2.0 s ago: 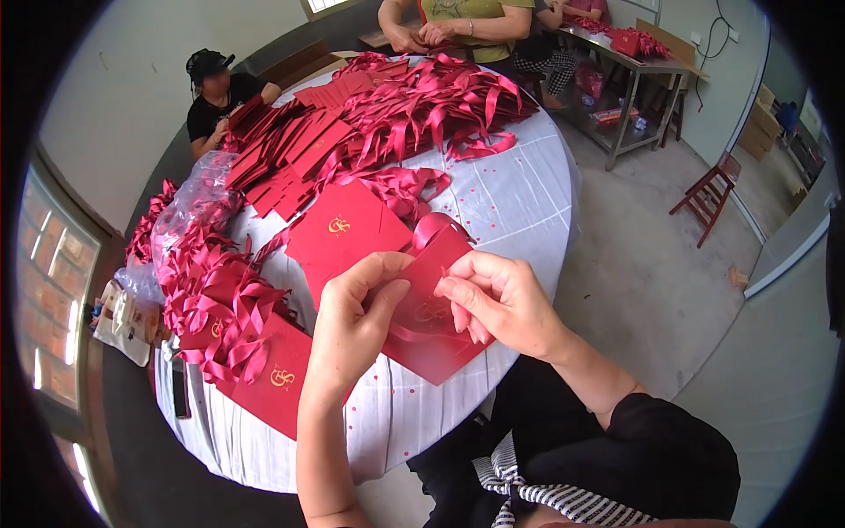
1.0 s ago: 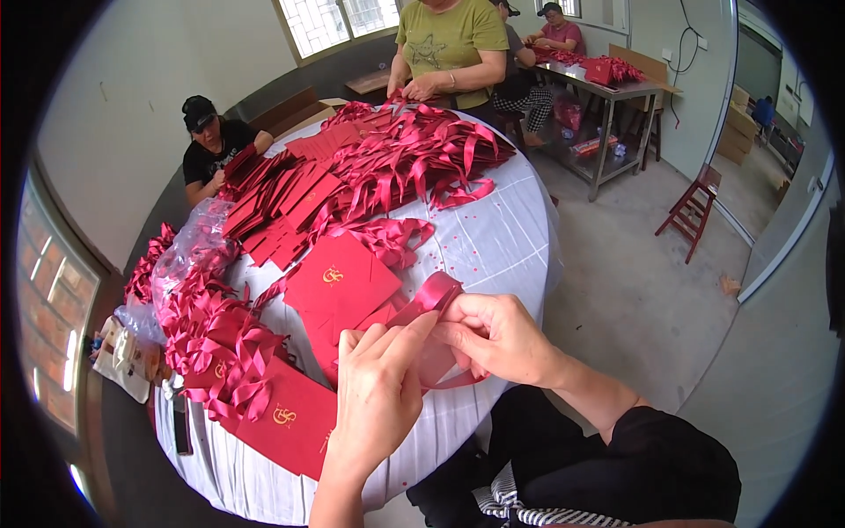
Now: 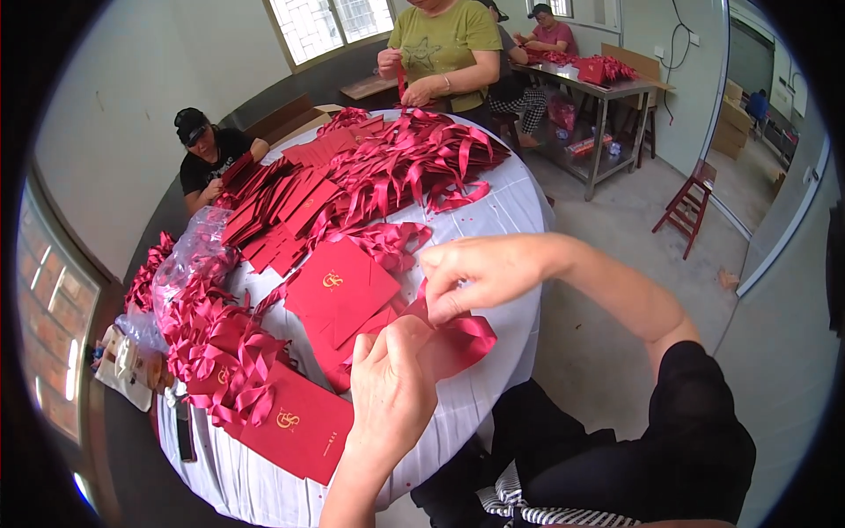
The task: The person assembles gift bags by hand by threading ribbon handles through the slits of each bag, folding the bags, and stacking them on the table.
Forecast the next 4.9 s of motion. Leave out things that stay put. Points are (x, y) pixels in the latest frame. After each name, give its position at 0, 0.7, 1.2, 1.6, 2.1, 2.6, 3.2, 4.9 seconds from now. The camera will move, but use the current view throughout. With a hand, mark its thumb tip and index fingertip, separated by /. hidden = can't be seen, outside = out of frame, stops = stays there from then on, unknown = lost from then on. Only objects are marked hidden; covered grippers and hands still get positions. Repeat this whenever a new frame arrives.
red paper gift bag with gold logo: (433, 343) (441, 345) (453, 328) (443, 333) (450, 335) (449, 334) (455, 335) (439, 346)
pink-red satin ribbon: (469, 335) (456, 340) (423, 270) (416, 264) (424, 282) (431, 280) (439, 279) (454, 266)
left hand: (421, 345)/(415, 333) (412, 343)/(417, 329) (417, 345)/(420, 328) (423, 341)/(419, 334) (426, 342)/(427, 331) (438, 342)/(431, 342) (443, 341)/(433, 355) (410, 334)/(413, 323)
right hand: (442, 327)/(442, 322) (417, 318)/(424, 314) (399, 209)/(396, 217) (415, 202)/(425, 230) (431, 294)/(405, 304) (413, 241)/(401, 277) (427, 213)/(407, 261) (429, 283)/(425, 300)

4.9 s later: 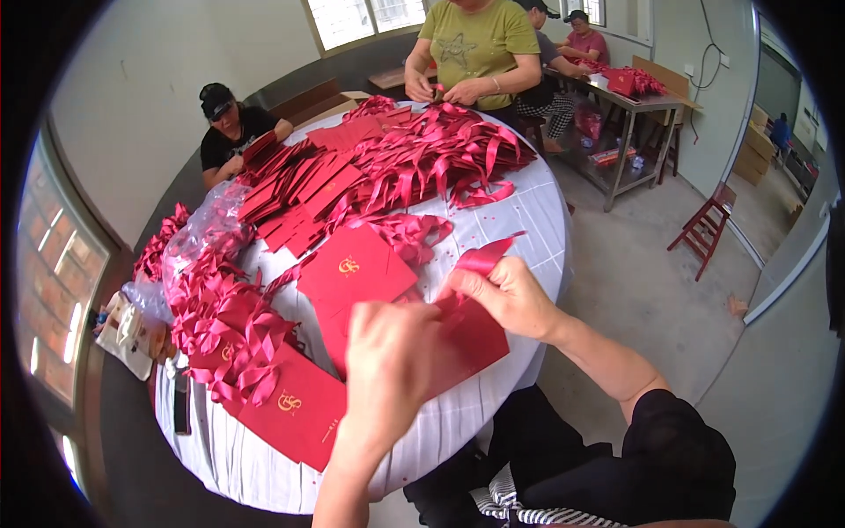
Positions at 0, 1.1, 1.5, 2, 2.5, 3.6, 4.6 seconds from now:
red paper gift bag with gold logo: (456, 343) (348, 439) (275, 448) (296, 414) (272, 387) (279, 395) (279, 395)
red paper gift bag with gold logo: (355, 275) (355, 275) (355, 275) (355, 275) (355, 275) (353, 275) (395, 263)
pink-red satin ribbon: (478, 264) (391, 331) (324, 351) (283, 382) (283, 382) hidden hidden
left hand: (426, 328)/(431, 317) (265, 374)/(285, 376) (186, 411)/(200, 399) (306, 432)/(235, 417) (275, 399)/(218, 389) (307, 343)/(287, 303) (397, 354)/(375, 341)
right hand: (451, 278)/(444, 295) (380, 349)/(382, 348) (307, 383)/(306, 372) (322, 396)/(311, 345) (294, 359)/(288, 321) (390, 265)/(394, 268) (407, 355)/(401, 342)

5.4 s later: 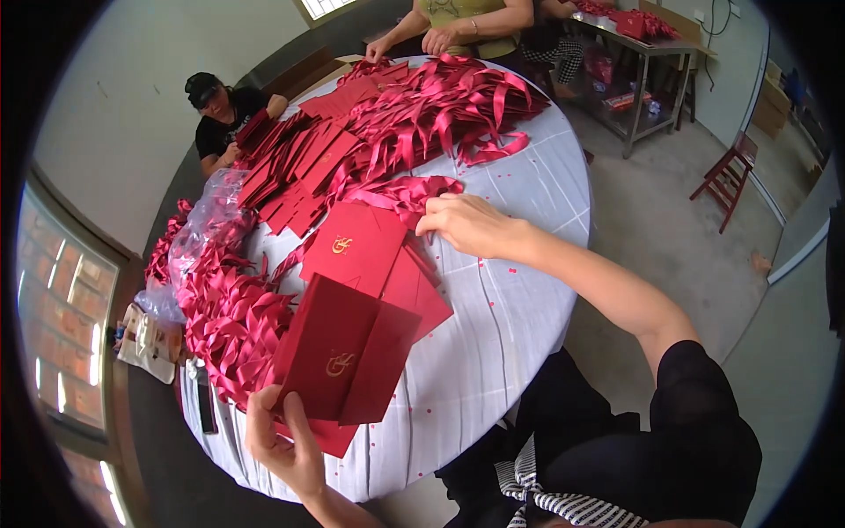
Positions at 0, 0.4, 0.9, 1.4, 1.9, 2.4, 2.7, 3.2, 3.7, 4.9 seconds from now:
red paper gift bag with gold logo: (346, 354) (371, 349) (373, 344) (381, 352) (382, 348) (378, 339) (385, 352) (401, 368) (405, 371) (421, 358)
pink-red satin ribbon: (416, 211) (400, 214) (379, 260) (398, 337) (404, 348) (409, 358) (413, 353) (440, 360) (429, 373) (398, 392)
left hand: (288, 395)/(281, 393) (332, 379)/(326, 374) (338, 360)/(332, 346) (343, 348)/(349, 335) (359, 360)/(353, 345) (373, 370)/(366, 346) (372, 373)/(371, 349) (393, 374)/(368, 364) (376, 379)/(367, 368) (380, 390)/(368, 384)
right hand: (440, 230)/(427, 231) (438, 235)/(439, 230) (372, 328)/(367, 319) (380, 339)/(378, 334) (379, 349)/(383, 345) (384, 354)/(389, 348) (388, 357)/(381, 335) (392, 347)/(403, 338) (381, 352)/(385, 349) (283, 274)/(290, 267)

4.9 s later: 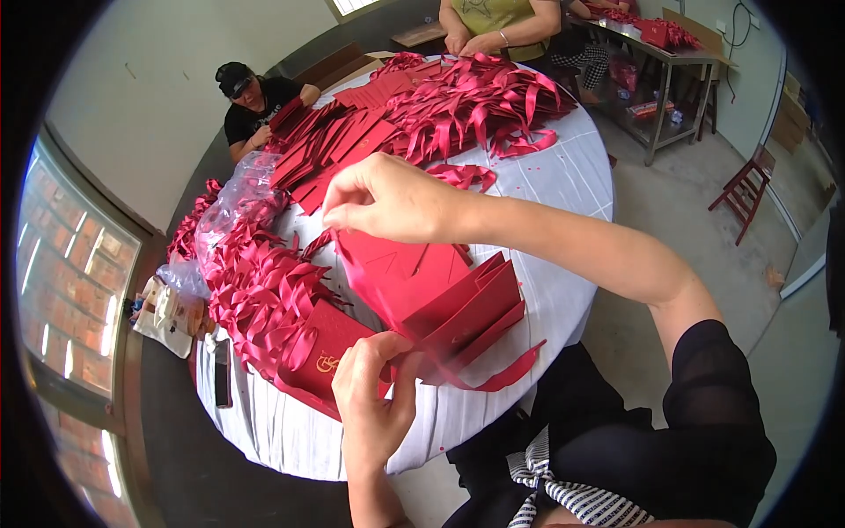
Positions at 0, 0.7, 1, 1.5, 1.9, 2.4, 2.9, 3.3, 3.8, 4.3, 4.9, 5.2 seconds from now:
red paper gift bag with gold logo: (456, 321) (449, 313) (450, 310) (464, 306) (447, 310) (458, 312) (470, 313) (471, 323) (475, 320) (481, 313) stops
pink-red satin ribbon: (429, 356) (469, 339) (504, 315) (504, 303) (491, 329) (498, 334) (499, 352) (517, 346) (504, 349) (458, 234) (465, 276) (461, 256)
left hand: (411, 356)/(402, 347) (409, 334)/(408, 309) (405, 322)/(407, 307) (430, 294)/(427, 278) (426, 292)/(429, 270) (440, 304)/(443, 276) (457, 316)/(466, 290) (465, 332)/(466, 318) (455, 329)/(456, 315) (461, 328)/(460, 314) (466, 324)/(461, 319) (468, 320)/(461, 317)
right hand: (328, 236)/(334, 231) (516, 345)/(510, 340) (574, 293)/(568, 286) (598, 259)/(580, 263) (468, 296)/(467, 310) (469, 294)/(480, 305) (483, 303)/(485, 277) (486, 308)/(488, 301) (458, 303)/(468, 294) (438, 153)/(428, 162) (454, 270)/(449, 275) (452, 231)/(455, 251)

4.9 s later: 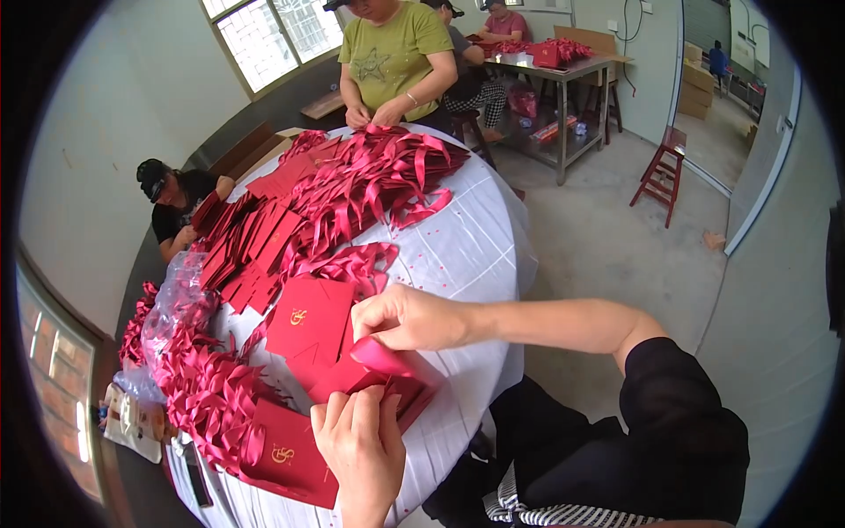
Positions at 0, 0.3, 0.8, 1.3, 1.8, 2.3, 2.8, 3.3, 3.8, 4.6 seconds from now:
red paper gift bag with gold logo: (399, 387) (401, 383) (395, 385) (352, 425) (373, 392) (383, 406) (371, 418) (349, 391) (351, 382) (339, 378)
pink-red satin ribbon: (376, 356) (369, 339) (360, 296) (307, 349) (327, 359) (325, 409) (367, 407) (285, 403) (288, 387) (286, 367)
pink-red satin ribbon: hidden hidden hidden hidden hidden hidden (367, 279) (402, 284) (408, 277) (405, 336)
left hand: (389, 398)/(381, 396) (389, 394)/(382, 394) (311, 371)/(324, 371) (311, 389)/(315, 368) (321, 404)/(315, 390) (359, 437)/(355, 423) (337, 447)/(339, 438) (309, 426)/(303, 420) (312, 412)/(307, 399) (297, 392)/(299, 374)
right hand: (365, 353)/(362, 358) (356, 318)/(362, 336) (367, 331)/(353, 347) (378, 369)/(368, 363) (398, 343)/(396, 333) (395, 372)/(401, 360) (377, 300)/(367, 295) (422, 300)/(424, 290) (426, 318)/(434, 307) (340, 384)/(341, 381)

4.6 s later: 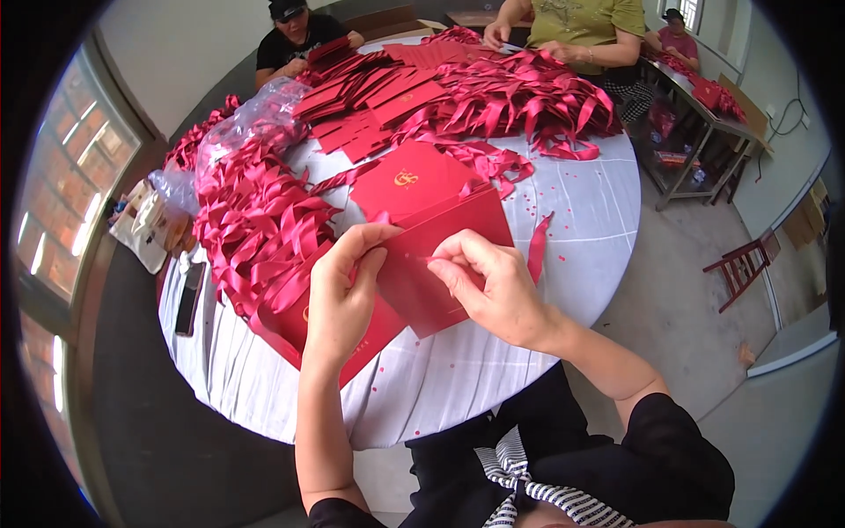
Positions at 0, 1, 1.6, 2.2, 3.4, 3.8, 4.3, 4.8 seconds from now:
red paper gift bag with gold logo: (438, 259) (441, 268) (449, 269) (464, 263) (465, 253) (475, 252) (451, 293) (471, 290)
pink-red satin ribbon: (382, 219) (374, 226) (379, 234) (388, 240) (381, 243) (387, 247) (409, 245) (407, 241)
pink-red satin ribbon: (536, 251) (528, 264) (530, 262) (532, 277) (531, 287) (537, 285) (567, 263) (515, 320)
left hand: (378, 252)/(393, 234) (378, 265)/(391, 240) (400, 278)/(403, 247) (407, 289)/(420, 260) (409, 285)/(417, 258) (411, 286)/(423, 258) (417, 289)/(439, 268) (425, 293)/(418, 274)
right hand: (436, 266)/(439, 263) (421, 269)/(435, 265) (423, 277)/(439, 273) (433, 287)/(445, 284) (428, 280)/(436, 275) (430, 275)/(441, 271) (455, 283)/(463, 271) (442, 272)/(449, 270)

